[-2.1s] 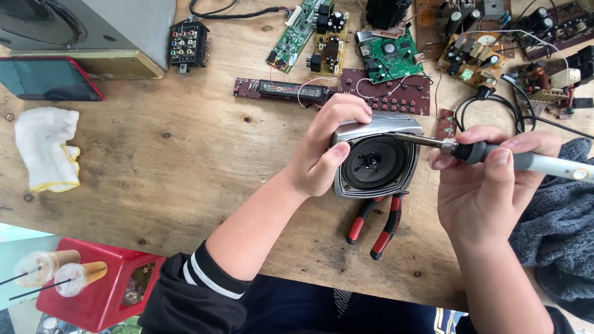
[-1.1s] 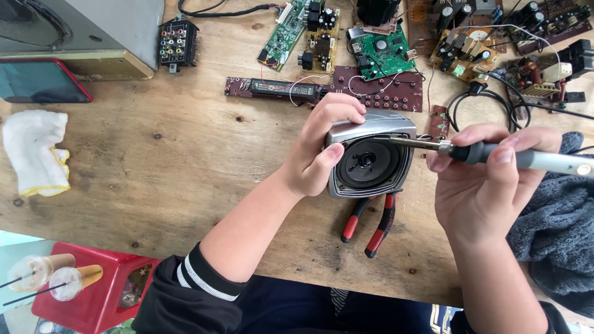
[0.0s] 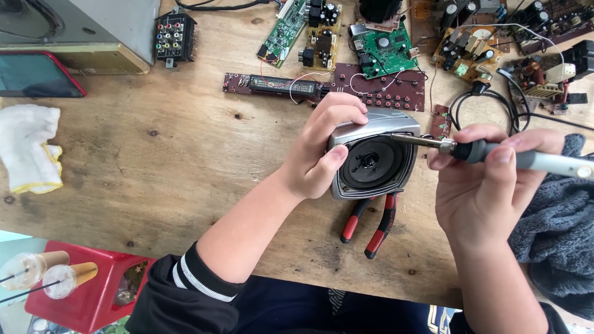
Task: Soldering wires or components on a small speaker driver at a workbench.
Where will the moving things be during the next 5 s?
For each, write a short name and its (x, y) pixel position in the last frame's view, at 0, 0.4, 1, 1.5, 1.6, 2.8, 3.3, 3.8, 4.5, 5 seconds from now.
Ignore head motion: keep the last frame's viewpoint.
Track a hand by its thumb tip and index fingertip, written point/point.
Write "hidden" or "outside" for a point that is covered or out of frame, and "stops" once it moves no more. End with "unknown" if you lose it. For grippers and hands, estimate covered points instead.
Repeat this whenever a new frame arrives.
small silver speaker: (373, 156) (374, 156) (376, 164) (365, 170) (366, 171) (360, 178) (362, 177) (358, 160) stops
soldering iron: (512, 158) (501, 140) (530, 168) (468, 188) (468, 189) (465, 194) (471, 199) (494, 218) (466, 210) (472, 208)
left hand: (342, 142)/(364, 124) (343, 141)/(364, 122) (350, 139)/(367, 107) (337, 137)/(359, 129) (337, 137)/(359, 129) (346, 150)/(364, 125) (347, 150)/(367, 128) (335, 132)/(352, 120) (333, 129)/(351, 116) (332, 126)/(350, 118)
right hand: (501, 147)/(511, 148) (489, 128)/(489, 137) (516, 153)/(531, 154) (461, 191)/(463, 181) (459, 193)/(464, 180) (456, 197)/(460, 181) (462, 197)/(468, 184) (491, 217)/(483, 195) (488, 224)/(471, 188) outside/(483, 317)

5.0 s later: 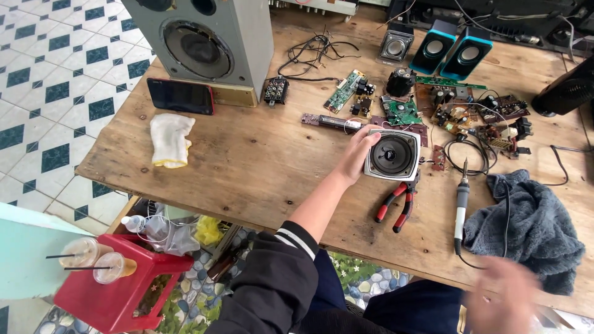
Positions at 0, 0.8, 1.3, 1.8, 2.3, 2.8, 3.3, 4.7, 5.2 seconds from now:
small silver speaker: (392, 155) (394, 148) (395, 146) (394, 152) (396, 148) (392, 149) (389, 148) (399, 143) (397, 141)
soldering iron: (461, 206) (461, 206) (461, 206) (461, 206) (461, 206) (466, 209) (494, 141) (443, 153) (467, 156)
left hand: (380, 135)/(388, 134) (372, 130)/(379, 133) (373, 128)/(380, 132) (380, 133)/(387, 131) (383, 128)/(388, 129) (383, 127)/(392, 129) (386, 124)/(395, 129) (386, 121)/(393, 118) (384, 123)/(391, 117)
right hand: (478, 276)/(476, 261) outside/(314, 311) unknown

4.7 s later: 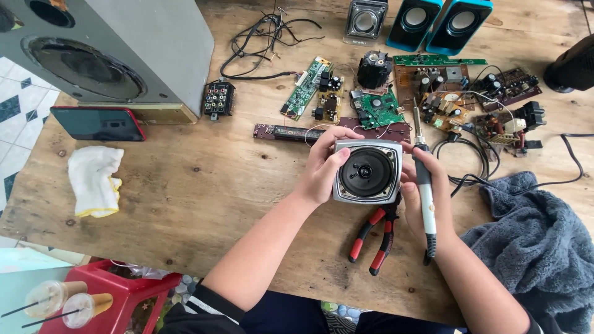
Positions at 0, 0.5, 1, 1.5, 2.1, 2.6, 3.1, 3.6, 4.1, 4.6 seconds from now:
small silver speaker: (367, 172) (364, 168) (355, 156) (357, 156) (342, 145) (331, 136) (333, 136) (336, 137) (340, 138) (342, 139)
soldering iron: (424, 181) (454, 193) (419, 214) (426, 212) (420, 214) (412, 219) (396, 235) (406, 230) (417, 219) (429, 216)
left hand: (345, 146)/(357, 136) (344, 148)/(354, 135) (336, 140)/(345, 127) (340, 142)/(345, 127) (319, 134)/(325, 120) (301, 134)/(306, 119) (308, 141)/(306, 123) (316, 146)/(313, 125) (327, 155)/(322, 129) (325, 154)/(322, 130)
right hand: (412, 185)/(419, 154) (437, 197)/(448, 164) (403, 198)/(400, 176) (414, 194)/(407, 176) (408, 197)/(401, 178) (398, 201)/(390, 180) (381, 221)/(371, 203) (389, 215)/(377, 198) (401, 201)/(383, 189) (410, 199)/(393, 187)

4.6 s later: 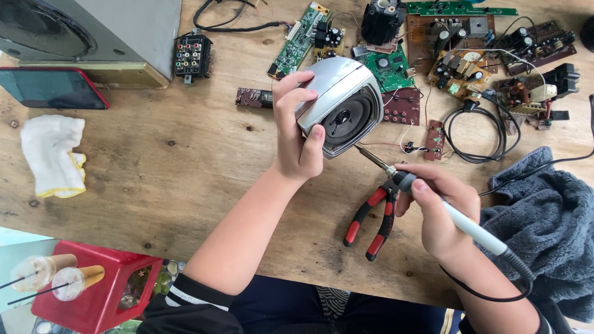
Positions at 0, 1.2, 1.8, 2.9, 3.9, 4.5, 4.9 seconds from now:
small silver speaker: (340, 109) (330, 111) (353, 125) (354, 132) (356, 143) (362, 144) (362, 143)
soldering iron: (438, 202) (411, 231) (435, 234) (444, 231) (423, 239) (416, 232) (409, 235)
left hand: (319, 128)/(315, 97) (292, 115)/(298, 89) (323, 111)/(336, 92) (336, 114)/(328, 123) (335, 114)/(328, 125) (342, 119)/(358, 110) (345, 121)/(359, 111)
right hand: (418, 182)/(398, 167) (396, 209)/(393, 187) (411, 210)/(404, 193) (423, 218)/(408, 197) (401, 229)/(385, 212) (393, 223)/(379, 204) (386, 229)/(374, 210)

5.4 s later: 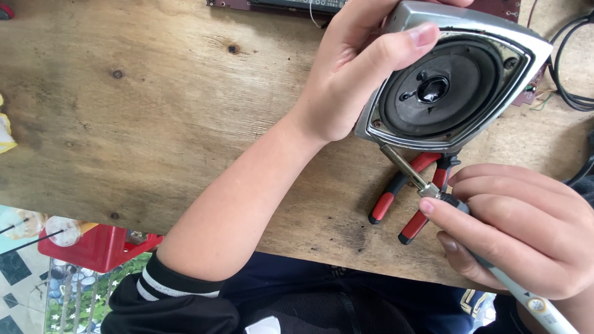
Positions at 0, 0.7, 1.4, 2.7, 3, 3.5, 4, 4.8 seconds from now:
soldering iron: (483, 246) (483, 252) (468, 252) (445, 261) (446, 260) (430, 249) (434, 244) outside
left hand: (428, 30)/outside (428, 40)/(464, 18) (425, 23)/(421, 32) (390, 28)/outside (393, 35)/outside (383, 32)/outside (362, 18)/outside (410, 33)/(444, 1)
right hand: (451, 233)/(427, 203) (447, 230)/(427, 202) (437, 234)/(426, 203) (424, 252)/(421, 214) (420, 258)/(423, 212) (402, 234)/(403, 210) (407, 226)/(410, 215) outside

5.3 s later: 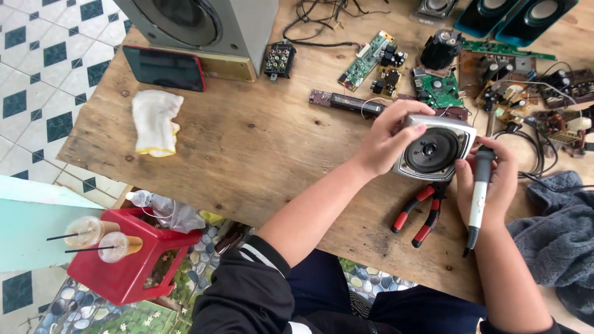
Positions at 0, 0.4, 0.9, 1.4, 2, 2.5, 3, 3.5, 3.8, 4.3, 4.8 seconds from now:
soldering iron: (482, 179) (474, 182) (478, 185) (506, 200) (482, 212) stops
smartphone in red case: (164, 69) (164, 69) (164, 69) (164, 69) (164, 69) (164, 69) (164, 69) (164, 69) (164, 69) (171, 81) (172, 79)
large gray speaker cabinet: (200, 25) (200, 25) (200, 25) (200, 25) (200, 25) (200, 25) (200, 25) (200, 25) (200, 25) outside outside
left hand: (420, 129)/(433, 117) (427, 143)/(438, 125) (433, 163)/(441, 136) (434, 157)/(444, 118) (416, 150)/(439, 124) (431, 150)/(437, 119) (287, 100)/(288, 85) (109, 50)/(98, 53) (111, 33)/(118, 40) (148, 47)/(133, 53) (140, 47)/(127, 54)
right hand: (459, 158)/(483, 141) (456, 162)/(477, 143) (460, 163)/(484, 144) (497, 174)/(508, 161) (507, 205)/(496, 187) (510, 206)/(498, 190) (358, 89)/(375, 20) (231, 45)/(256, 3) (231, 46)/(258, 4) (232, 47)/(259, 5) (231, 27)/outside

